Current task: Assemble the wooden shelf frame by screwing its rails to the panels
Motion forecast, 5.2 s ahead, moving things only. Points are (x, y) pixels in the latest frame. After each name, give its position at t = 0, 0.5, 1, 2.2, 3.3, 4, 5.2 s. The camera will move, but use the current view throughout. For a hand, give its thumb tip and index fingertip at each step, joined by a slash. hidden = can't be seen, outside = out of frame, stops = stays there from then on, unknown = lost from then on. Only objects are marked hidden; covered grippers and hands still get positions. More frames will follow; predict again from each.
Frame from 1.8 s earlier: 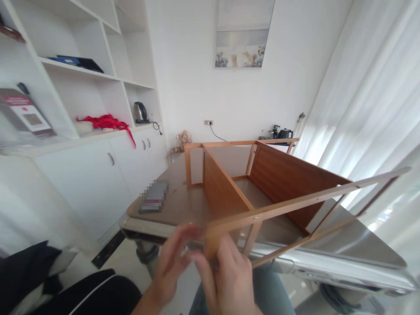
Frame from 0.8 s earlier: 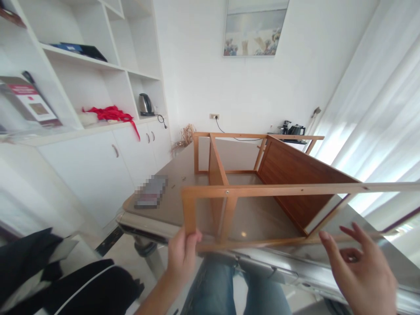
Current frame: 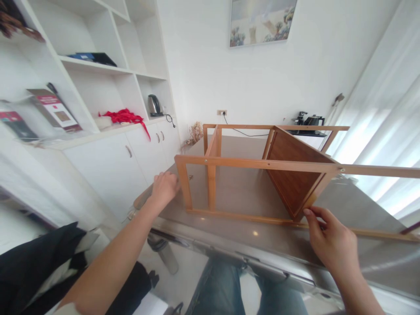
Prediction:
wooden shelf frame: (279, 173) (271, 167) (267, 166) (269, 165) (273, 160) (267, 159) (269, 159)
right hand: (306, 211)/(307, 213) (303, 208)/(296, 210) (295, 209)/(291, 205) (317, 225)/(310, 231) (307, 171)/(309, 171) (305, 165)/(306, 173) (329, 176)/(327, 187)

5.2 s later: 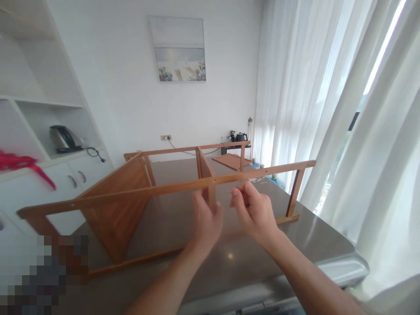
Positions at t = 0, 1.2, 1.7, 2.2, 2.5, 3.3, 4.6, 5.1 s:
wooden shelf frame: (194, 184) (196, 180) (196, 174) (193, 173) (194, 173) (192, 173) (190, 182) (186, 181)
small metal hex key: (238, 192) (232, 194) (217, 174) (214, 174) (214, 172) hidden hidden hidden
small metal screw: (215, 181) (215, 181) (211, 171) (210, 170) (210, 169) hidden (211, 180) (211, 180)
left hand: (215, 203)/(208, 190) (213, 195)/(209, 188) (215, 182)/(212, 178) (216, 181)/(212, 175) (216, 181)/(215, 176) (217, 184)/(216, 177) (219, 197)/(207, 187) (192, 206)/(191, 213)
right hand: (235, 189)/(238, 199) (232, 200)/(234, 203) (220, 177)/(222, 182) (217, 175)/(220, 180) (215, 175)/(217, 181) (211, 175)/(217, 179) (230, 190)/(231, 193) (256, 244)/(251, 242)

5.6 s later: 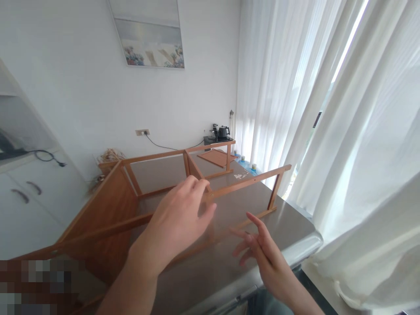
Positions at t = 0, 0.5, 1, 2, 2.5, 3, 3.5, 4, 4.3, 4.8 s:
small metal hex key: hidden (240, 222) (225, 204) (215, 200) (214, 199) (217, 201) (217, 202) (214, 199) stops
left hand: (211, 201)/(210, 189) (208, 203)/(208, 190) (205, 202)/(209, 188) (204, 202)/(209, 191) (203, 203)/(207, 193) (203, 203)/(207, 193) (204, 203)/(208, 189) (203, 203)/(211, 186) (202, 203)/(211, 186) (191, 202)/(202, 192)
right hand: (251, 234)/(248, 216) (238, 216)/(238, 224) (228, 210)/(231, 210) (215, 211)/(217, 212) (215, 205)/(219, 205) (218, 210)/(222, 210) (215, 209)/(220, 203) (215, 221)/(212, 207) (217, 219)/(212, 206) (213, 210)/(215, 204)

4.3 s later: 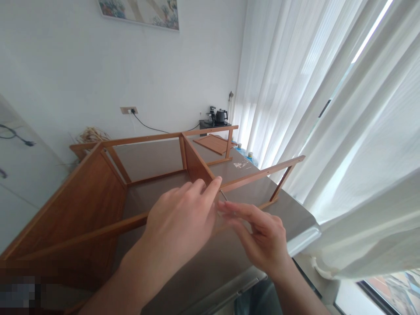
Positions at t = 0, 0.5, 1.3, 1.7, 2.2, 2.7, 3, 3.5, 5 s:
wooden shelf frame: (182, 178) (178, 173) (187, 187) stops
left hand: (208, 201)/(218, 179) (200, 205)/(216, 193) (217, 213)/(207, 205) (215, 215)/(209, 203) (220, 213)/(211, 206) (223, 215)/(212, 204) (224, 216)/(212, 205) (222, 213)/(211, 204) (218, 193)/(211, 186)
right hand: (228, 221)/(223, 207) (226, 213)/(229, 206) (233, 212)/(235, 213) (232, 210)/(233, 206) (230, 211)/(230, 207) (229, 221)/(227, 207) (230, 220)/(229, 207) (229, 208)/(228, 209) (240, 201)/(230, 202)

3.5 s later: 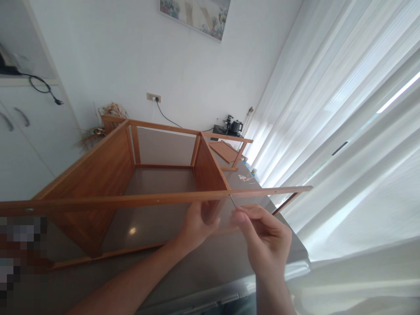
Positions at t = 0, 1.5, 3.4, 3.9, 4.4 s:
small metal hex key: (234, 203) (235, 204) (238, 203) (239, 203) (257, 224)
small metal screw: (230, 194) (227, 193) hidden hidden (217, 193)
left hand: (219, 219)/(211, 207) (223, 198)/(217, 189) unknown
right hand: (237, 214)/(236, 215) (248, 211)/(238, 209) (235, 224)/(234, 210) (239, 213)/(233, 212) (265, 219)/(253, 226)

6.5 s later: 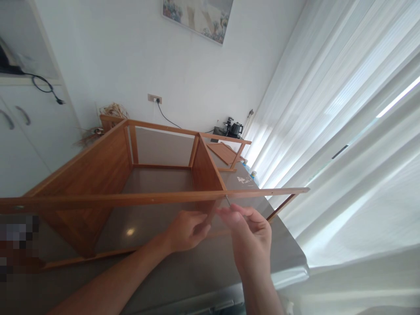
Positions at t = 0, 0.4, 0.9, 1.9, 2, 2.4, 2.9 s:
small metal hex key: (228, 201) (228, 201) (233, 206) (245, 215) stops
left hand: (208, 227)/(202, 232) (208, 228)/(209, 231) (207, 228)/(211, 227) (207, 229)/(212, 226) (207, 230)/(212, 226) (207, 229)/(209, 229) (207, 229)/(207, 231)
right hand: (231, 213)/(232, 210) (226, 220)/(230, 213) (236, 213)/(238, 217) (227, 199)/(229, 201) (226, 199)/(229, 202) (227, 198)/(230, 205) (226, 198)/(229, 200)

